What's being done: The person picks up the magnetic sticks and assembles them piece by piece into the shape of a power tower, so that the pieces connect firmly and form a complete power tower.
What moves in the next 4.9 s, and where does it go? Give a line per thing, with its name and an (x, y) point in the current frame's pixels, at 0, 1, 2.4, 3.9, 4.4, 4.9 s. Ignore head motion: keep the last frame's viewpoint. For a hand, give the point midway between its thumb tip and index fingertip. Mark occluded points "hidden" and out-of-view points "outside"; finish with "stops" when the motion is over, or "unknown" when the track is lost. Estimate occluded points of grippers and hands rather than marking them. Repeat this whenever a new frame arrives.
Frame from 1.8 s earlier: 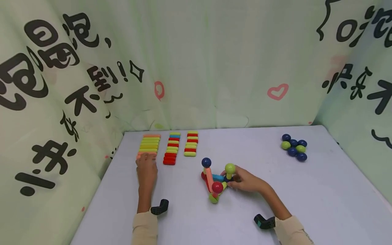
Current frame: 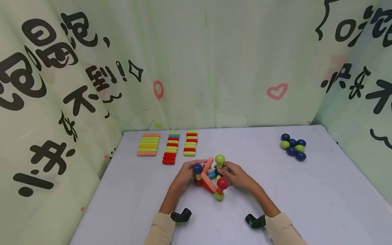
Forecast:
magnetic stick and ball tower: (211, 178) (211, 178) (210, 185) (210, 182) (209, 187) (212, 183)
long pink magnetic stick: (208, 165) (210, 168) (203, 184) (203, 184) (200, 184) (204, 178)
long pink magnetic stick: (146, 154) (146, 154) (184, 157) (209, 171) (210, 176) (214, 172)
left hand: (211, 161) (182, 153) (190, 152) (207, 159) (176, 158) (178, 164)
right hand: (223, 169) (228, 181) (224, 180) (225, 173) (222, 185) (225, 183)

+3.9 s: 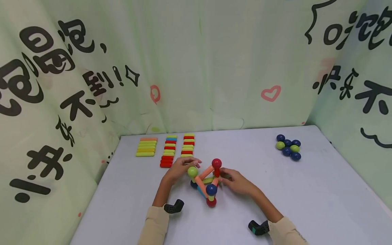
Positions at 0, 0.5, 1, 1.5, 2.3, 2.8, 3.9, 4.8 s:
magnetic stick and ball tower: (207, 184) (207, 189) (209, 185) (213, 179) (213, 179) (213, 179) (212, 172) (212, 171)
long pink magnetic stick: (201, 186) (198, 185) (201, 179) (204, 173) (205, 173) (205, 173) (205, 164) hidden
long pink magnetic stick: (206, 172) (207, 177) (211, 173) (214, 169) (215, 169) (214, 169) (215, 166) (215, 165)
short red magnetic stick: (165, 165) (168, 166) (168, 166) (188, 152) (214, 158) (216, 162) (217, 159) (217, 159)
short red magnetic stick: (167, 161) (167, 161) (167, 161) (167, 161) (167, 161) (167, 161) (184, 151) (203, 160)
left hand: (204, 161) (174, 161) (176, 166) (195, 149) (219, 157) (216, 156) (189, 153) (208, 158)
right hand: (222, 175) (220, 186) (223, 184) (227, 176) (229, 165) (227, 171) (225, 179) (224, 177)

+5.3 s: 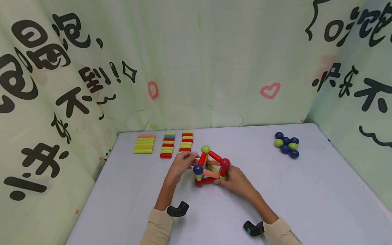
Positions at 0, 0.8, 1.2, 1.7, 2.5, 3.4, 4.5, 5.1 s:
short red magnetic stick: (166, 156) (166, 160) (172, 157) (200, 157) (209, 168) stops
short yellow-green magnetic stick: (167, 152) (167, 152) (167, 152) (167, 152) (167, 152) (167, 152) (166, 158) (190, 146)
left hand: (202, 154) (176, 161) (179, 155) (206, 156) (213, 168) (201, 168) (173, 157) (198, 147)

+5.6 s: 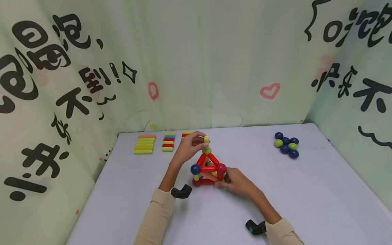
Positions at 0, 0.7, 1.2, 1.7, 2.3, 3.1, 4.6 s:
short yellow-green magnetic stick: (185, 154) (185, 154) (187, 154) (186, 157) (205, 153) (225, 158) (226, 156)
short yellow-green magnetic stick: (167, 149) (167, 149) (167, 149) (167, 149) (167, 149) (167, 149) (196, 154)
left hand: (213, 141) (193, 147) (190, 154) (191, 158) (212, 154) (228, 157) (202, 154)

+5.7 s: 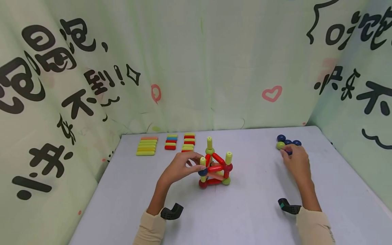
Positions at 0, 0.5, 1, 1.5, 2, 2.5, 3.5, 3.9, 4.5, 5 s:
magnetic stick and ball tower: (214, 169) (214, 169) (214, 169) (215, 168) (215, 168) (215, 170) (220, 170) (221, 170) stops
short red magnetic stick: (208, 160) (208, 159) (207, 160) (208, 159) (208, 158) (208, 161) (211, 166) (212, 167) (212, 168) (214, 172)
short red magnetic stick: (216, 169) (216, 168) (215, 169) (216, 168) (216, 168) (218, 170) (225, 170) (226, 170) (227, 171) (230, 172)
short yellow-green magnetic stick: (209, 143) (210, 143) (209, 143) (212, 142) (212, 143) (209, 145) (210, 148) (209, 150) (208, 151) (207, 156)
short yellow-green magnetic stick: (203, 163) (203, 163) (203, 163) (203, 162) (203, 161) (205, 165) (216, 170) (217, 171) (219, 173) (224, 176)
dark blue magnetic ball: hidden (295, 158) (268, 151) (223, 132) (212, 133) (209, 135) (208, 138) (208, 140) (207, 141) (205, 146)
dark blue magnetic ball: (288, 152) (288, 152) (288, 152) (288, 152) (288, 152) (288, 152) (262, 146) (244, 144) (237, 146) (236, 146)
lime green magnetic ball: (281, 146) (281, 146) (281, 146) (281, 146) (281, 146) (281, 146) (281, 146) (281, 146) (281, 146) (272, 148)
left hand: (210, 164) (209, 169) (212, 165) (212, 165) (211, 163) (210, 168) (217, 162) stops
right hand: (285, 150) (296, 156) (269, 149) (227, 132) (216, 132) (267, 134) (261, 144) (247, 143) (244, 142) (278, 142)

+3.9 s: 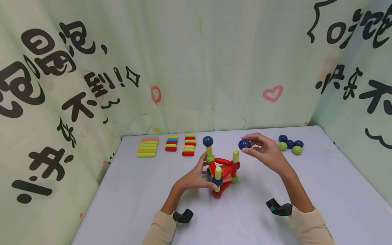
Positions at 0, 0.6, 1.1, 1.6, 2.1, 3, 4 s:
short red magnetic stick: (223, 161) (222, 162) (221, 164) (217, 158) stops
short red magnetic stick: (213, 168) (213, 169) (215, 173) (221, 169) stops
short red magnetic stick: (227, 171) (228, 172) (231, 173) (229, 162) (228, 159) stops
short yellow-green magnetic stick: (209, 151) (209, 152) (207, 157) (207, 159) stops
short yellow-green magnetic stick: (236, 157) (237, 157) (235, 157) (226, 144) (223, 143) (221, 143) (219, 142)
short yellow-green magnetic stick: (218, 173) (219, 174) (224, 178) (234, 164) (235, 161) stops
dark blue magnetic ball: (208, 142) (207, 143) (205, 147) (204, 151) stops
dark blue magnetic ball: (244, 145) (238, 148) (237, 147) (226, 135) (222, 133) (220, 135) (218, 133)
lime green magnetic ball: (282, 146) (282, 146) (274, 149) (267, 151) (242, 150) (238, 152) (236, 150)
long yellow-green magnetic stick: (146, 155) (146, 155) (146, 155) (146, 155) (146, 155) (146, 155) (184, 147)
left hand: (219, 165) (219, 163) (220, 165) (220, 162) (220, 161) (183, 154) (189, 147)
right hand: (247, 144) (245, 143) (279, 142) (266, 149) (244, 148) (236, 169) (235, 169)

